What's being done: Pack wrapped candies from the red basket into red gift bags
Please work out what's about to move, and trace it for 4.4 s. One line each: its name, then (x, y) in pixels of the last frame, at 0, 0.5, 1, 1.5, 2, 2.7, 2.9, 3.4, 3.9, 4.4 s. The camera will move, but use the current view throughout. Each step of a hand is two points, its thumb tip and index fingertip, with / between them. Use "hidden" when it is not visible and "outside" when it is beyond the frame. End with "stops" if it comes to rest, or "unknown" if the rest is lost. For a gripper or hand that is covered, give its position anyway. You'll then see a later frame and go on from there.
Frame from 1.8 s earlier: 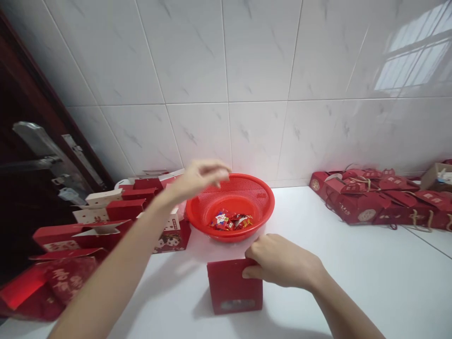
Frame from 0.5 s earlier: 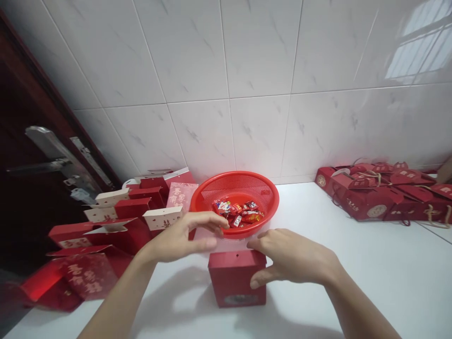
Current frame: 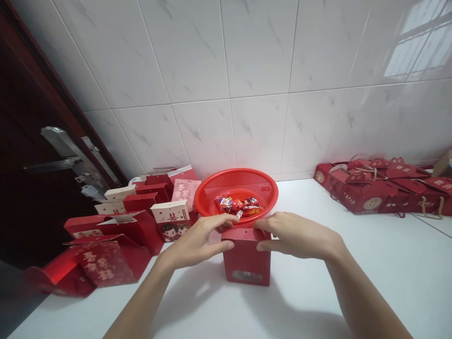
left hand: (234, 243)/(240, 222) (234, 240)/(240, 220) (235, 237)/(245, 219) (237, 235)/(248, 223) (240, 229)/(250, 216) (240, 236)/(238, 213) (240, 239)/(241, 230) (239, 233)/(243, 222) (239, 229)/(235, 209) (239, 230)/(237, 211)
right hand: (260, 244)/(273, 246) (263, 236)/(269, 242) (264, 235)/(271, 242) (264, 235)/(269, 242) (255, 222)/(253, 225) (260, 232)/(257, 218) (259, 236)/(256, 225) (257, 233)/(257, 225) (259, 232)/(256, 223) (264, 231)/(257, 231)

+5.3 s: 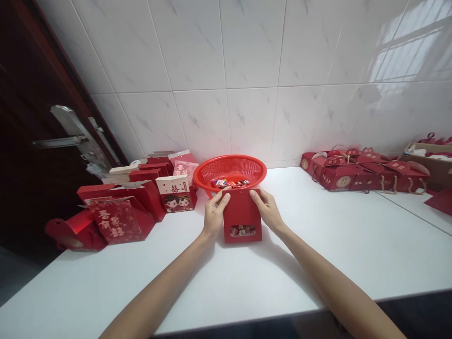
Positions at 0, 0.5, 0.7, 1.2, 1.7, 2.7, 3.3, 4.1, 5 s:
plain red gift bag with window: (242, 217) (243, 217) (243, 217) (241, 217) (243, 212) (244, 211) (242, 210) (246, 213) (245, 235)
left hand: (231, 193)/(232, 187) (232, 195)/(235, 189) (232, 195)/(235, 189) (230, 195)/(234, 189) (230, 191)/(233, 189) (230, 193)/(236, 195) (229, 191)/(231, 191) (232, 192)/(231, 192) (236, 201)/(236, 200)
right hand: (251, 191)/(248, 198) (251, 190)/(250, 198) (251, 191)/(249, 198) (249, 191)/(246, 198) (252, 188)/(246, 194) (256, 194)/(253, 194) (254, 194)/(251, 194) (257, 192)/(253, 194) (250, 201)/(254, 209)

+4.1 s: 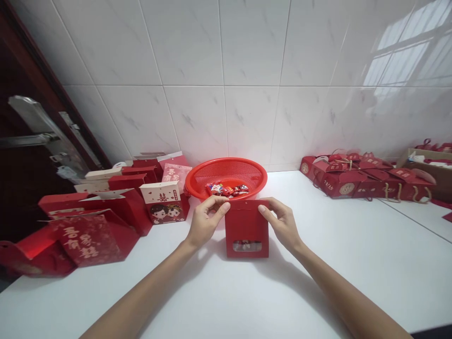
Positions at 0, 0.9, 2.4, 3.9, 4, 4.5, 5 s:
plain red gift bag with window: (246, 229) (246, 255) (266, 205) (247, 244) (247, 244) (251, 238) (252, 236)
left hand: (230, 204)/(229, 203) (235, 214)/(234, 211) (238, 212)/(237, 196) (239, 214)/(247, 215) (239, 213)/(246, 216) (238, 213)/(238, 210) (241, 214)/(241, 218)
right hand: (259, 205)/(254, 206) (251, 215)/(254, 223) (291, 186)/(289, 199) (253, 222)/(251, 214) (253, 222)/(251, 212) (254, 218)/(250, 213) (254, 218)/(248, 216)

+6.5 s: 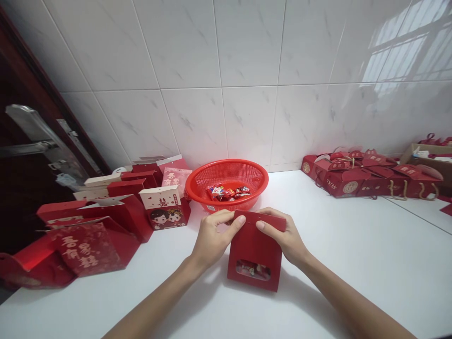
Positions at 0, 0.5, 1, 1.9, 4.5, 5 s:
plain red gift bag with window: (256, 251) (256, 251) (257, 248) (255, 244) (377, 201) (377, 201)
left hand: (245, 217)/(247, 225) (244, 217)/(246, 225) (243, 218)/(242, 224) (240, 217)/(241, 216) (137, 202)/(144, 198) (62, 227)/(74, 224)
right hand: (257, 222)/(254, 220) (256, 222)/(253, 219) (256, 222)/(254, 215) (257, 222)/(255, 210) (284, 228)/(275, 217) unknown

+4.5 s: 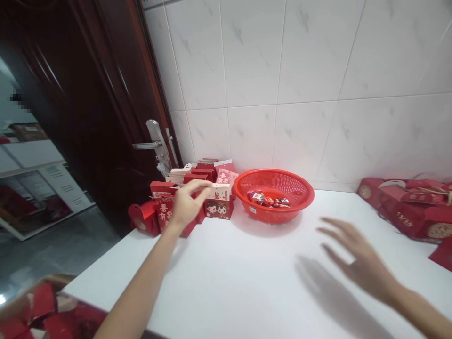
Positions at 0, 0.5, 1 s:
floral red gift bag with gold characters: (167, 216) (174, 216) (197, 238)
left hand: (209, 189)/(212, 188) (166, 195)/(170, 195) (197, 198)/(192, 198)

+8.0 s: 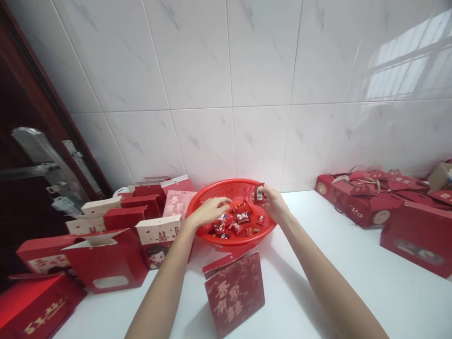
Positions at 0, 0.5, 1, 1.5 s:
left hand: (229, 208)/(234, 206) (216, 236)/(224, 231) (223, 241)/(229, 236) (243, 209)/(247, 199)
right hand: (257, 188)/(260, 192) (248, 195)/(257, 197) (250, 194)/(257, 195) (252, 192)/(254, 196)

